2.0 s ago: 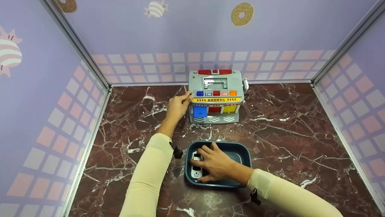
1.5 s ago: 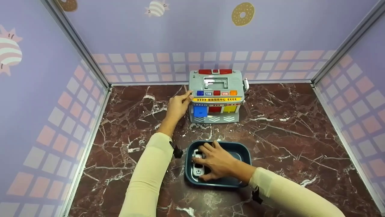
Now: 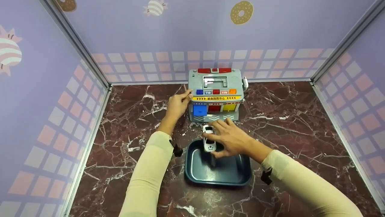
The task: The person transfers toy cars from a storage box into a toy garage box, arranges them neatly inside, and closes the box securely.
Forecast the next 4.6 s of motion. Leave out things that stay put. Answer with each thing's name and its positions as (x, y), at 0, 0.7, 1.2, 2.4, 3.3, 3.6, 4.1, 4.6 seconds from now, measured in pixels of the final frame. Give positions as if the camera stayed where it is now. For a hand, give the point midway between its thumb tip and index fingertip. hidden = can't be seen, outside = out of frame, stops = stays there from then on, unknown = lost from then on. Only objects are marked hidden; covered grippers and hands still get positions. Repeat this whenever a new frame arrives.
white toy police car: (209, 138) (213, 129) (214, 125) (202, 126) (200, 125) (200, 124) (200, 123) (199, 121)
right hand: (204, 142) (208, 131) (210, 126) (198, 127) (196, 125) (197, 125) stops

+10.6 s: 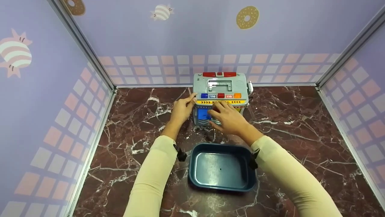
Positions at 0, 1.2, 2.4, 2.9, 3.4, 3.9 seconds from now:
right hand: (206, 115) (199, 107) (199, 102) (200, 99) stops

